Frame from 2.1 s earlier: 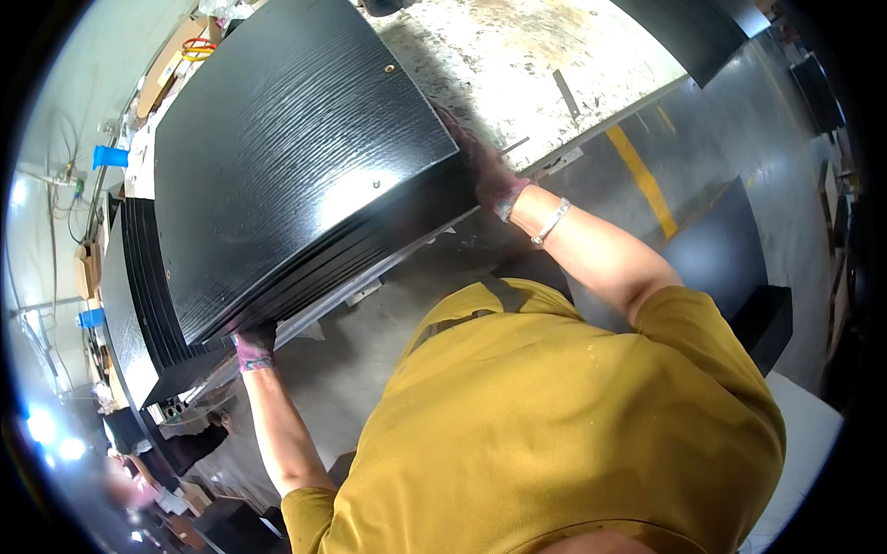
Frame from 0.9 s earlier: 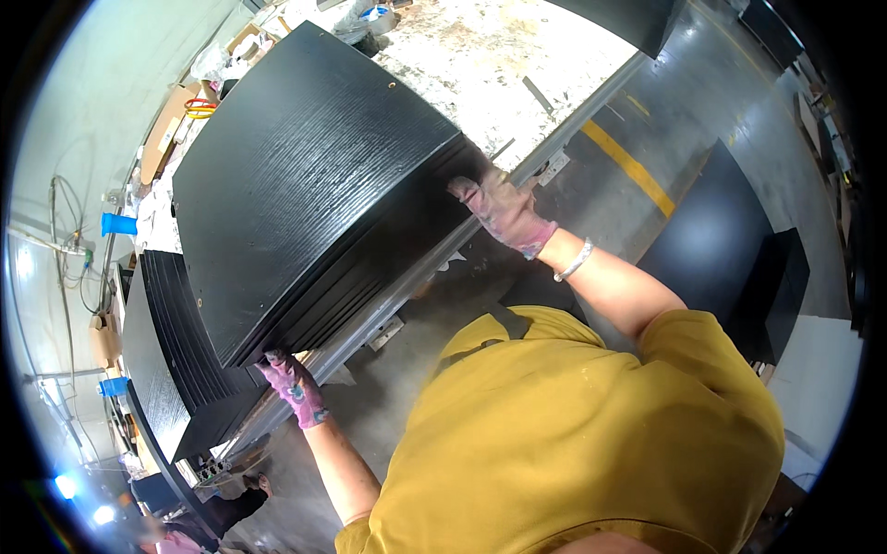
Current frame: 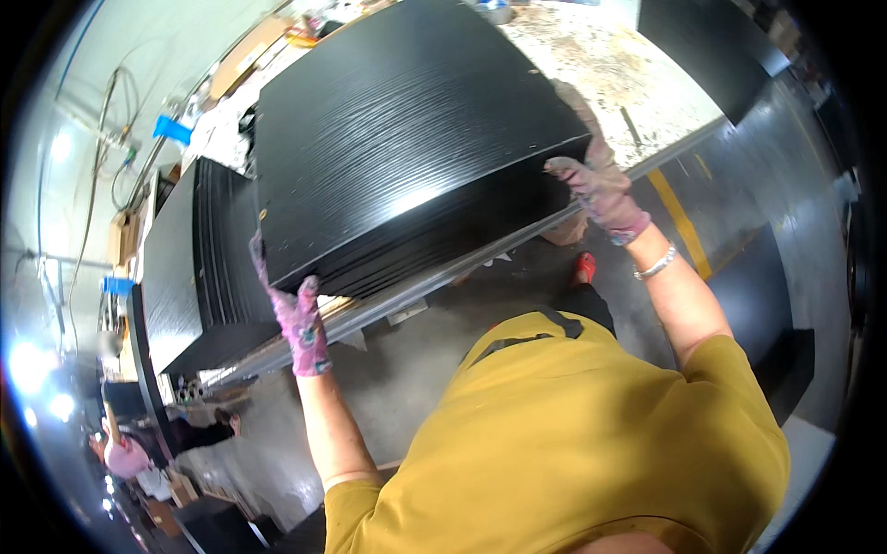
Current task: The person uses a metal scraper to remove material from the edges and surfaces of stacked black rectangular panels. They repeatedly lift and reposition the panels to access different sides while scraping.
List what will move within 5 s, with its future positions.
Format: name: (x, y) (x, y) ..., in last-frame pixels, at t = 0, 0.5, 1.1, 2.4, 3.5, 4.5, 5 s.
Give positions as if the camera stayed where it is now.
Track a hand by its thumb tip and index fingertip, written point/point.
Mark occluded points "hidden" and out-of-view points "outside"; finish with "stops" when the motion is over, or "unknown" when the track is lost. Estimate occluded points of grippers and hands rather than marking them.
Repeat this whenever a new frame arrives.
left hand: (317, 276)/(254, 242) (290, 264)/(250, 242) (197, 282)/(181, 233) (320, 302)/(314, 297) (301, 307)/(294, 306) (355, 129)/(368, 99) (370, 122)/(382, 92)
right hand: (556, 164)/(562, 101) (582, 133)/(556, 83) (631, 117)/(632, 113) (568, 228)/(561, 200) (542, 157)/(534, 134) (625, 129)/(629, 124) (627, 159)/(625, 143)

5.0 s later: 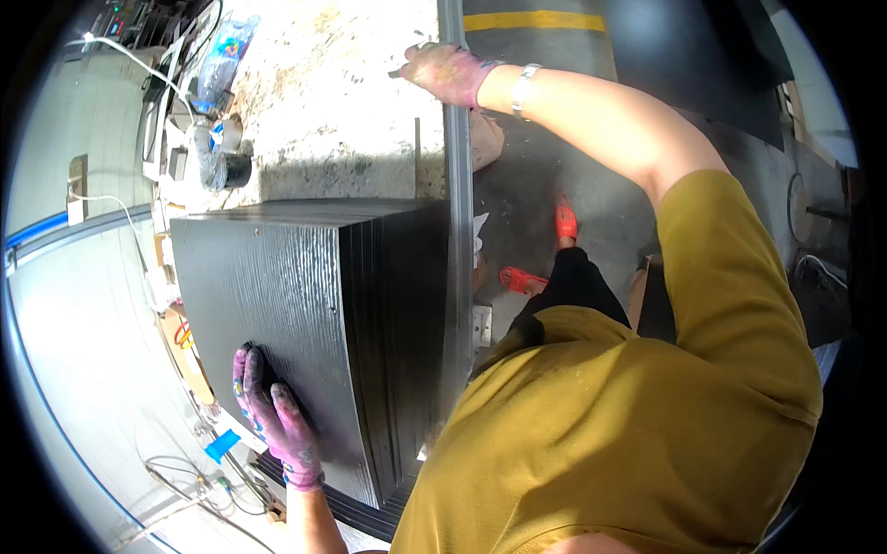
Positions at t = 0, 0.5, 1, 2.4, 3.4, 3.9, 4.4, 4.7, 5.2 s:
flat metal scraper: (399, 73) (433, 84) (456, 187) (416, 221) (405, 180) (362, 220) (345, 216) (401, 198) (394, 190)
left hand: (274, 388)/(250, 355) (271, 388)/(248, 356) (266, 388)/(245, 354) (284, 383)/(250, 334) (286, 374)/(257, 325) (289, 374)/(260, 325) (288, 377)/(258, 326) stops
right hand: (432, 77)/(413, 70) (449, 99)/(447, 80) (468, 204)/(464, 190) (429, 239)/(415, 235) (377, 238)/(371, 218) (410, 214)/(392, 243) (377, 243)/(359, 237) (426, 245)/(413, 232) (414, 232)/(401, 224)

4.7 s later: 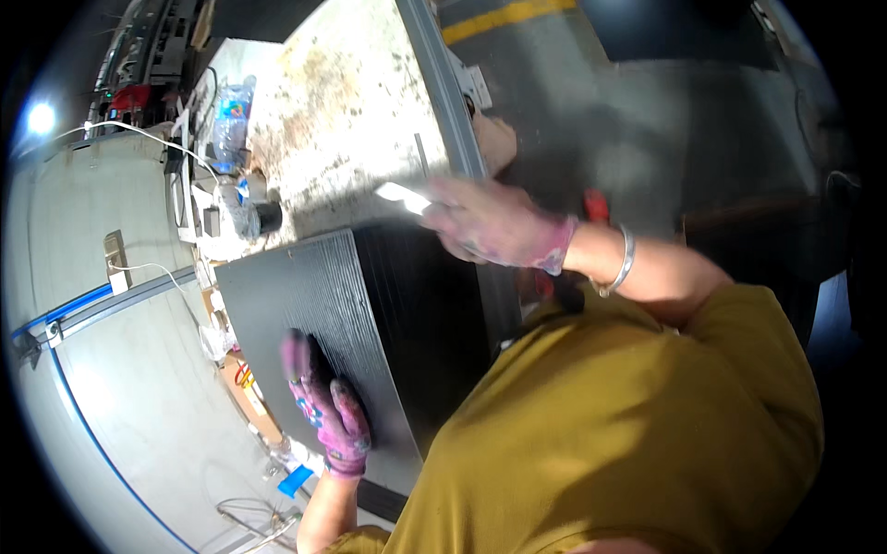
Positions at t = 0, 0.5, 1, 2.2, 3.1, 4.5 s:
flat metal scraper: (405, 198) (404, 199) (449, 194) (445, 201) (350, 230) (346, 220)
right hand: (439, 236)/(427, 229) (433, 231)/(421, 228) (464, 204)/(460, 206) (458, 235)/(456, 231) (399, 257)/(395, 241) (371, 232)/(392, 250)

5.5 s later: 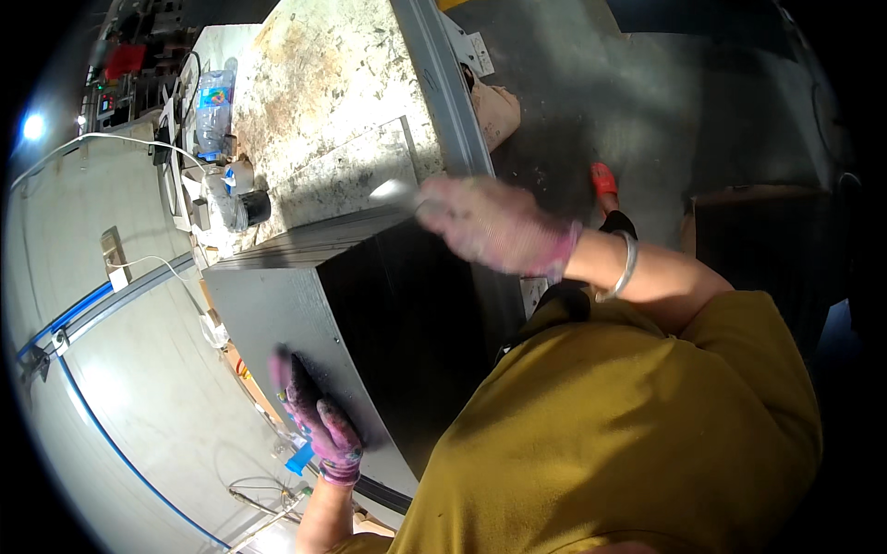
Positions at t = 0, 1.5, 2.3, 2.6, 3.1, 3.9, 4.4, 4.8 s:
flat metal scraper: (396, 194) (495, 117) (480, 111) (480, 124) (468, 176) (450, 208) (402, 205) (450, 182)
left hand: (325, 402)/(293, 364) (452, 297)/(428, 223) (434, 223)/(428, 217) (429, 217)/(418, 201) (256, 347)/(220, 295) (270, 316)/(242, 284) stops
right hand: (450, 214)/(445, 210) (513, 134)/(510, 145) (502, 127)/(504, 139) (499, 135)/(495, 147) (484, 189)/(474, 193) (441, 213)/(435, 201) (447, 224)/(431, 218) (451, 223)/(440, 212)

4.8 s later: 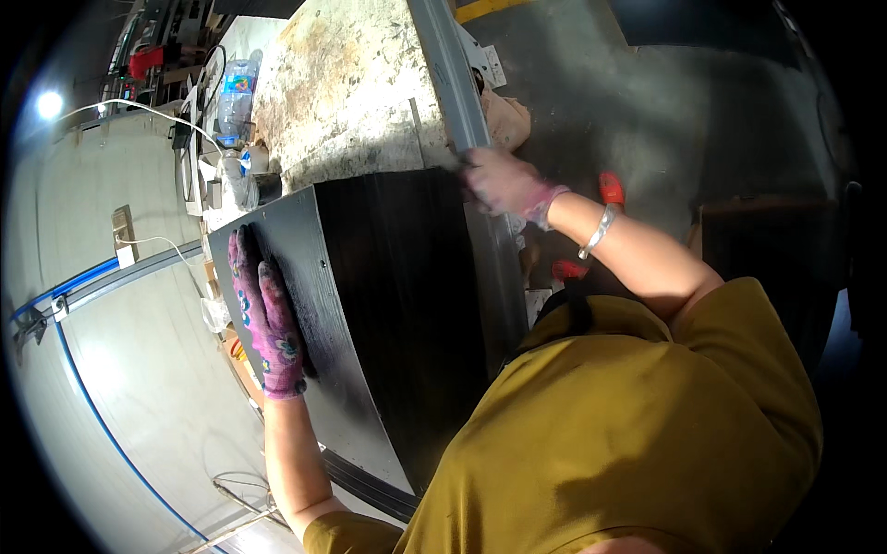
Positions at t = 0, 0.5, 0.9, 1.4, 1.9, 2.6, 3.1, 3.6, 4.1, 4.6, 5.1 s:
stack of black rectangular panels: (346, 312) (346, 312) (346, 312) (346, 312) (346, 312) (346, 312) (346, 312) (346, 312) (372, 313) (383, 288) (370, 282)
flat metal scraper: (449, 161) (458, 155) (409, 180) (384, 173) (349, 173) (466, 72) (451, 62) (435, 86) (365, 80) stops
left hand: (265, 271)/(242, 240) (260, 277)/(241, 244) (264, 281)/(243, 248) (264, 271)/(243, 241) (267, 263)/(246, 232) (460, 257)/(449, 195) (533, 267)/(516, 226) (561, 320)/(555, 300) (460, 440)/(455, 437) (339, 396)/(336, 392) (321, 371)/(318, 368)
right hand: (449, 199)/(439, 189) (475, 180)/(474, 176) (436, 196)/(433, 195) (403, 201)/(398, 200) (356, 213)/(358, 197) (491, 89)/(483, 101) (473, 72)/(473, 87) (462, 82)/(447, 72) (379, 65)/(371, 60) (516, 267)/(501, 253) (495, 286)/(496, 280)

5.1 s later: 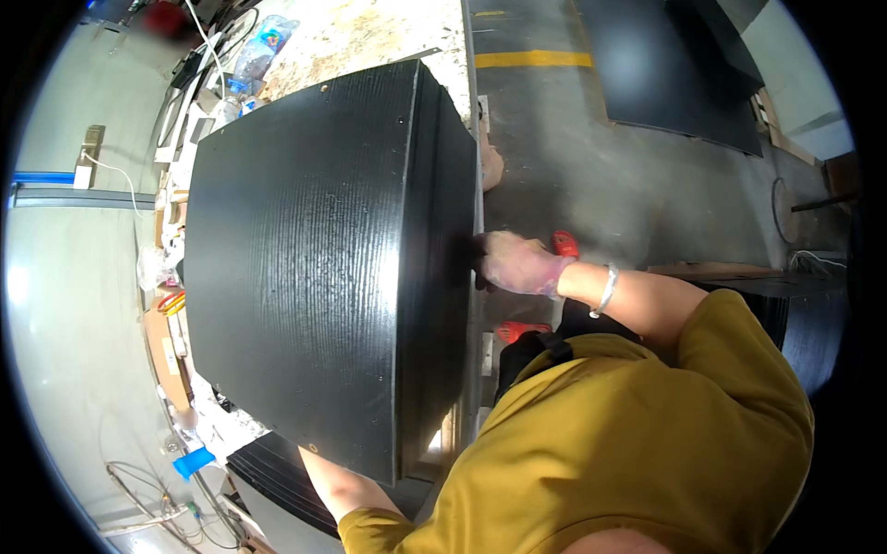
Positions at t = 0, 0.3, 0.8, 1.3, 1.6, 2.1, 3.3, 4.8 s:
stack of black rectangular panels: (333, 263) (334, 264) (319, 262) (325, 278) (326, 272) (322, 266) (308, 288) (303, 281)
left hand: (249, 353)/(245, 351) (262, 350)/(260, 348) (317, 394)/(316, 388) (427, 425)/(400, 413) (439, 417)/(420, 407) (315, 452)/(320, 433) (341, 430)/(339, 402) (399, 416)/(390, 415)
right hand: (484, 272)/(482, 269) (488, 268)/(485, 261) (448, 195)/(447, 186) (386, 159)/(396, 152) (359, 145)/(365, 149) (387, 86)/(363, 90) (395, 134)/(365, 133) (437, 118)/(410, 114)

